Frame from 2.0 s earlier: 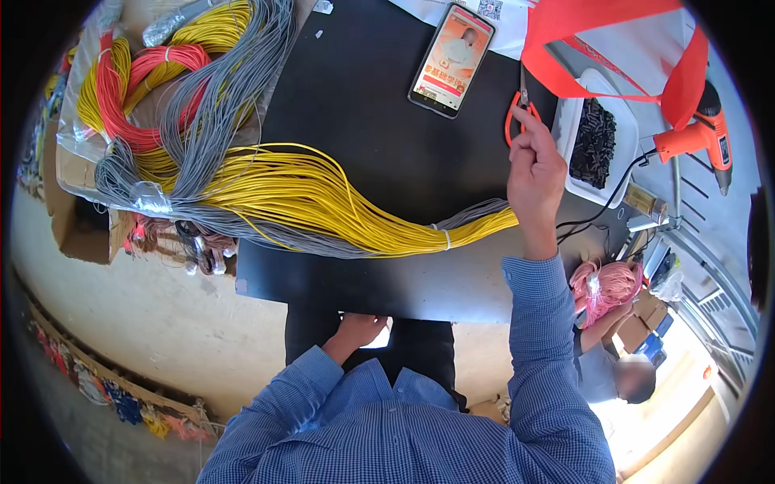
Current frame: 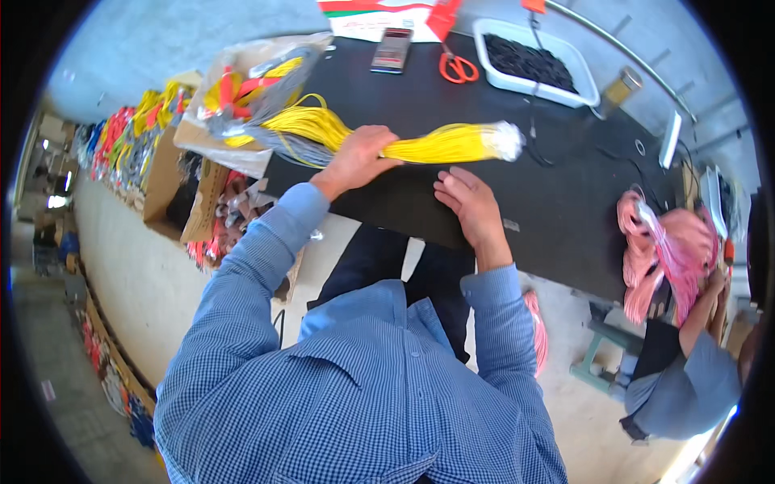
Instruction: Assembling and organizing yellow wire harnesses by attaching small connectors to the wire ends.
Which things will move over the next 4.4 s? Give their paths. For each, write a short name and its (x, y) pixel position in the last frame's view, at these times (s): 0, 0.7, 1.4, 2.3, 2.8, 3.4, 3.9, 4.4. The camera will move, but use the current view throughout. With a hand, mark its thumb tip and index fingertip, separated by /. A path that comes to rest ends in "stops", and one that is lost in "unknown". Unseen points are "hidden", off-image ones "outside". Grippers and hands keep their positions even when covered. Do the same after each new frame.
yellow wire bundle: (357, 143) (343, 134) (326, 131) (350, 110) (355, 105) (362, 104) (350, 102) (353, 114)
gray wire bundle: (303, 150) (303, 150) (303, 150) (303, 150) (303, 150) (303, 150) (342, 161) (313, 151)
left hand: (401, 162)/(396, 145) (408, 148)/(404, 139) (385, 136)/(377, 126) (344, 121)/(335, 109) (352, 117)/(346, 105) (327, 110)/(321, 105) (423, 168)/(418, 156) (376, 150)/(373, 140)
right hand: (452, 188)/(451, 174) (432, 159)/(430, 141) (428, 145)/(431, 127) (409, 126)/(422, 115) (411, 123)/(425, 113) (416, 123)/(430, 115) (422, 120)/(436, 114) (433, 147)/(438, 124)

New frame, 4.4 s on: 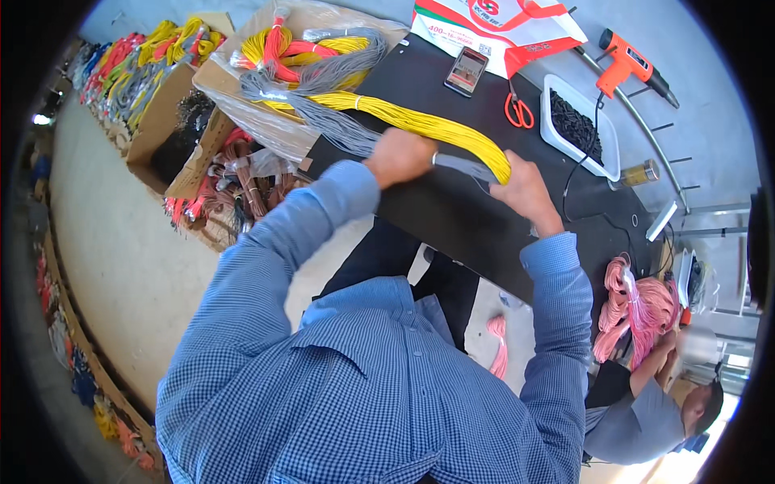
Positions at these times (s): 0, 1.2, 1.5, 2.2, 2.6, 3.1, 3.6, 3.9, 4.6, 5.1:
yellow wire bundle: (430, 126) (432, 115) (428, 111) (430, 116) (414, 142) (430, 158) (429, 172) (429, 175) (428, 175) (415, 169)
gray wire bundle: (369, 145) (418, 143) (405, 125) (403, 128) (390, 156) stops
clear plastic wrap strip: hidden hidden hidden hidden hidden (536, 205) (521, 239) (516, 248) (546, 246) (547, 225)
left hand: (433, 165)/(432, 154) (395, 135)/(387, 133) (370, 125)/(359, 123) (366, 113)/(367, 102) (331, 107)/(343, 76) (506, 208)/(512, 186) (491, 222)/(507, 212) (492, 225)/(506, 217) (494, 230)/(505, 218) (483, 244)/(495, 234)
right hand: (493, 185)/(503, 165) (500, 171)/(508, 162) (500, 171)/(506, 162) (509, 169)/(520, 156) (516, 195)/(519, 172) (545, 230)/(543, 226) (530, 220)/(524, 221) (523, 233)/(526, 234) (573, 248)/(567, 237) (559, 275)/(567, 246)

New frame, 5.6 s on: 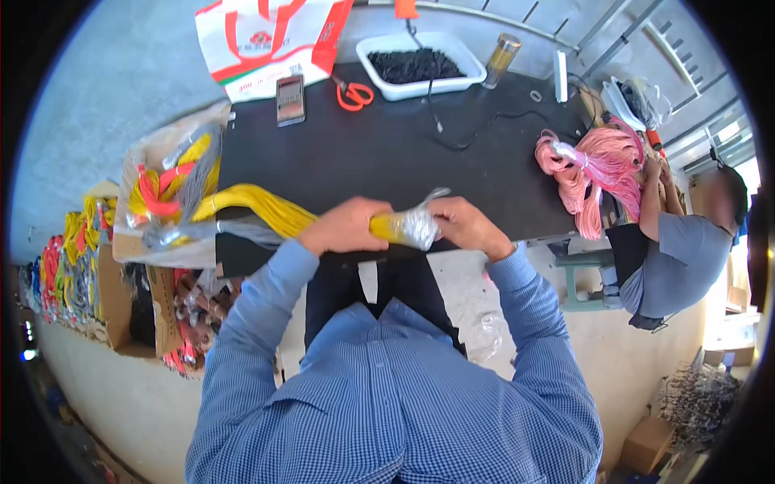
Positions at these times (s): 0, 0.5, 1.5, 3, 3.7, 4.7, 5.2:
yellow wire bundle: (291, 219) (289, 217) (287, 219) (304, 199) (292, 184) stops
clear plastic wrap strip: (423, 220) (430, 199) (407, 200) (550, 235) (484, 316) hidden hidden
left hand: (384, 245)/(389, 223) (388, 226)/(387, 204) (382, 259)/(390, 236) (394, 182)/(391, 166) (356, 157)/(341, 159) (349, 165)/(343, 150) unknown
right hand: (431, 224)/(424, 223) (469, 219)/(458, 215) (428, 226)/(425, 216) (557, 308)/(554, 311) (508, 212)/(503, 206) (432, 166)/(435, 157) unknown

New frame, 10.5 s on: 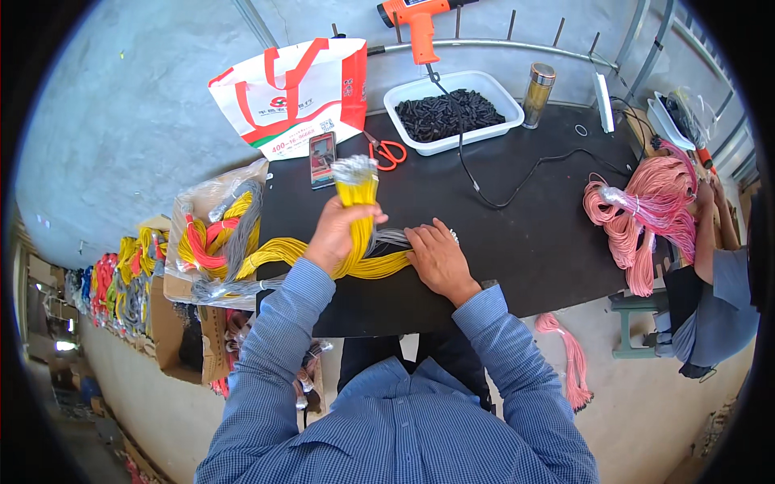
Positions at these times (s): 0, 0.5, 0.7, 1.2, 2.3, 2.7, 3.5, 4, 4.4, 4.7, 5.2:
yellow wire bundle: (343, 261) (317, 266) (330, 261) (332, 270) (358, 283) (340, 279) (347, 277) (314, 267) (318, 269) (326, 273) (331, 275)
gray wire bundle: (279, 281) (279, 281) (279, 281) (292, 282) (370, 253) (343, 241) (368, 241) (371, 239) (367, 241) (372, 241) (376, 242)
left hand: (373, 210)/(375, 201) (389, 245)/(390, 225) (416, 244)/(409, 217) (404, 292)/(401, 253) (409, 217)/(405, 211) (354, 183)/(354, 178) (388, 204)/(397, 197) (365, 274)/(362, 251) (386, 288)/(380, 262) (396, 296)/(387, 275) (406, 298)/(393, 278)
right hand: (410, 254)/(409, 228) (413, 256)/(406, 219) (429, 245)/(422, 216) (421, 275)/(432, 233) (416, 324)/(418, 300) (423, 309)/(427, 280) (393, 241)/(395, 239) (411, 267)/(419, 258) (405, 241)/(413, 235) (409, 249)/(417, 239) (411, 248)/(416, 244)

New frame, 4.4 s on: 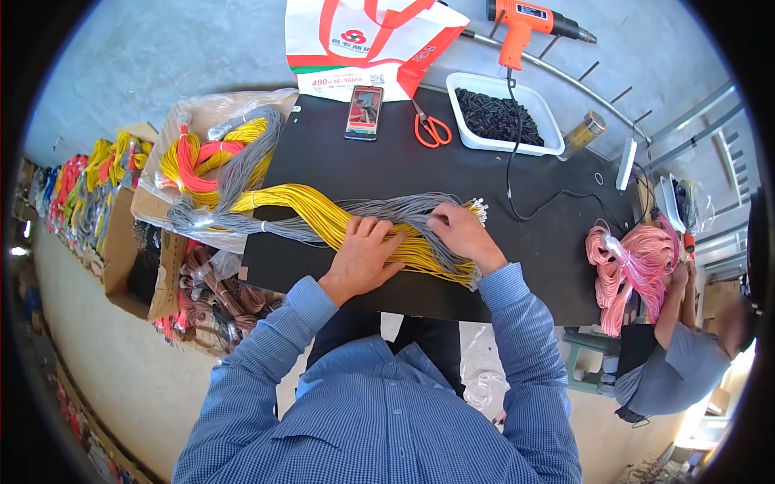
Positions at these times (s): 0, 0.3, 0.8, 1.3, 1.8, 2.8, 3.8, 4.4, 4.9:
yellow wire bundle: (332, 224) (338, 230) (341, 234) (334, 230) (361, 215) (377, 232) (341, 240) (340, 220) (353, 225)
gray wire bundle: (381, 209) (384, 211) (387, 212) (396, 218) (396, 218) (396, 218) (363, 204) (307, 231) (307, 231)
left hand: (401, 263)/(403, 236) (408, 275)/(405, 251) (416, 279)/(408, 255) (417, 266)/(414, 249) (418, 203)/(411, 202) (423, 203)/(415, 190) (419, 299)/(424, 293) (436, 195)/(427, 177) (437, 298)/(444, 256)
right hand: (431, 222)/(437, 219) (429, 231)/(437, 224) (434, 231)/(437, 228) (512, 228)/(505, 220) (450, 239)/(454, 200) (444, 265)/(444, 255) (451, 205)/(451, 198) (451, 289)/(460, 273) (450, 230)/(443, 210)

